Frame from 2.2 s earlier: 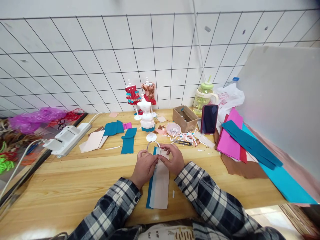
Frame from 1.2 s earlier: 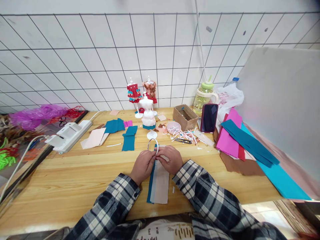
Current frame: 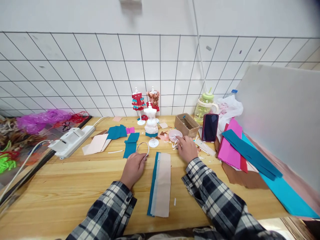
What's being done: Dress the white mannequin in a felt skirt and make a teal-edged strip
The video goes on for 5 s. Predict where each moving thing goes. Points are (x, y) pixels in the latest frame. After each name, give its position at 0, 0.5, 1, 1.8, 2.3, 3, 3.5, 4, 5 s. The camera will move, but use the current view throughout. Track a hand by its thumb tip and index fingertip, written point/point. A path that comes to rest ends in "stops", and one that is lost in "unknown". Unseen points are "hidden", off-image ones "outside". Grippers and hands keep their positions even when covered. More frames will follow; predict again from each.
thin white tape ring: (142, 150) (146, 150) (143, 155) (144, 155) (144, 155) (145, 155) (163, 151) (160, 152) (163, 153)
pink plastic dish with paper scraps: (175, 135) (174, 137) (153, 158) hidden hidden (45, 190) stops
right hand: (179, 144)/(176, 138) (178, 144)/(177, 143) (160, 166)/(157, 166) (181, 148)/(176, 145) (180, 150)/(177, 145) (181, 150)/(176, 145) (165, 157)/(166, 144) (165, 158)/(165, 153) (164, 161)/(166, 151)

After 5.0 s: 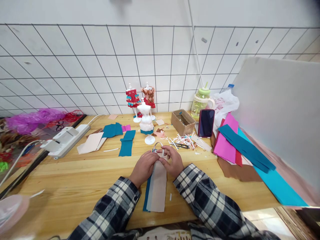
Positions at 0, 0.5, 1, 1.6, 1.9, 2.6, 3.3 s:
thin white tape ring: (158, 150) (158, 150) (155, 152) (152, 155) (152, 159) (147, 161) (135, 150)
left hand: (156, 160)/(162, 159) (157, 161)/(162, 159) (156, 161)/(161, 158) (157, 160)/(159, 159) (155, 160)/(154, 164) (151, 157)/(153, 160) (155, 159)/(157, 157)
right hand: (159, 158)/(161, 148) (158, 159)/(161, 151) (159, 157)/(163, 158) (161, 157)/(160, 155) (159, 158)/(158, 160) (157, 159)/(156, 162) (160, 155)/(160, 158)

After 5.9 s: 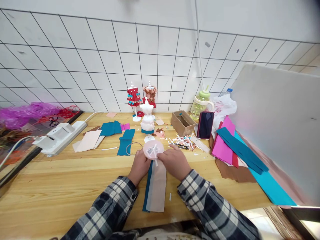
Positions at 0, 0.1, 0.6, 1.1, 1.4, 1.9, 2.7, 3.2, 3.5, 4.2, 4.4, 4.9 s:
pink plastic dish with paper scraps: (154, 149) (161, 146) (164, 135) stops
pale pink strip with teal edge: (155, 181) (155, 181) (155, 181) (156, 192) (157, 188) (157, 189) (158, 187) (159, 189) (160, 190) (161, 189) stops
left hand: (153, 154)/(154, 155) (152, 153)/(153, 156) (151, 153)/(153, 155) (148, 151)/(150, 151) (152, 153)/(153, 153) (156, 159)/(156, 159) (153, 157)/(154, 158) (156, 160)/(156, 162) (155, 160)/(156, 163) (156, 160)/(156, 162) (156, 161)/(156, 163) (154, 159)/(155, 161)
right hand: (161, 158)/(160, 160) (168, 153)/(168, 156) (168, 142)/(167, 135) (154, 174)/(152, 169) (156, 155)/(155, 154) (159, 158)/(157, 157) (156, 160)/(153, 157) (157, 160)/(156, 159) stops

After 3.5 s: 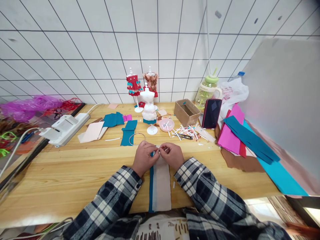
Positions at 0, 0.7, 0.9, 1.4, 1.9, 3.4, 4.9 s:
pale pink strip with teal edge: (160, 180) (161, 179) (161, 179) (162, 179) (161, 179) (156, 180) (158, 168)
left hand: (158, 150)/(159, 152) (158, 149)/(159, 151) (158, 150)/(159, 152) (156, 148)/(158, 150) (157, 150)/(158, 152) (154, 146)/(156, 149) (156, 147)/(158, 142)
right hand: (160, 149)/(159, 150) (160, 150)/(158, 149) (160, 151)/(159, 150) (160, 149)/(158, 148) (160, 151)/(159, 150) (194, 111)/(190, 105) (163, 144)/(163, 147)

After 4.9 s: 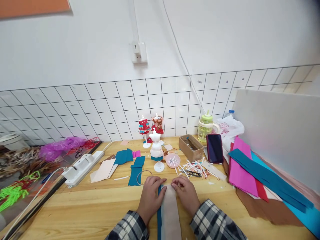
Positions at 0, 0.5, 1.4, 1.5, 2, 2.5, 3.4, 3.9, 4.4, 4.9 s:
pale pink strip with teal edge: (169, 213) (170, 226) (172, 231) (172, 231) (172, 232) (172, 230) (172, 230) (172, 231) (172, 231) (164, 166)
left hand: (165, 187)/(167, 181) (169, 186)/(169, 185) (171, 185)/(171, 183) (171, 185)/(170, 183) (173, 184)/(172, 184) (172, 183)/(172, 184) (167, 185)/(168, 186) (165, 190)/(168, 188) (161, 180)/(162, 175) (143, 170)/(146, 166)
right hand: (172, 183)/(172, 186) (174, 186)/(175, 165) (176, 183)/(175, 185) (175, 184)/(174, 185) (175, 184)/(174, 184) (177, 183)/(174, 181) (175, 186)/(172, 185) (181, 186)/(173, 181) (174, 185)/(174, 185) (171, 171)/(169, 168)

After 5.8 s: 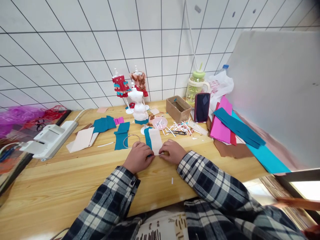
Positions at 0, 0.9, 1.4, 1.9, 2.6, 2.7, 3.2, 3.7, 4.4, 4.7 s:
pale pink strip with teal edge: (154, 141) (153, 141) (153, 141) (153, 141) (153, 141) (153, 140) (160, 168) (158, 168) stops
left hand: (154, 156)/(154, 156) (150, 153)/(149, 154) (151, 155)/(146, 156) (151, 155)/(146, 149) (152, 153)/(153, 154) (152, 153)/(153, 153) (145, 154)/(145, 161) unknown
right hand: (160, 156)/(159, 154) (160, 152)/(162, 152) (161, 152)/(163, 152) (162, 155)/(160, 153) (159, 155)/(158, 151) (160, 152)/(159, 152) (163, 145)/(163, 145) stops

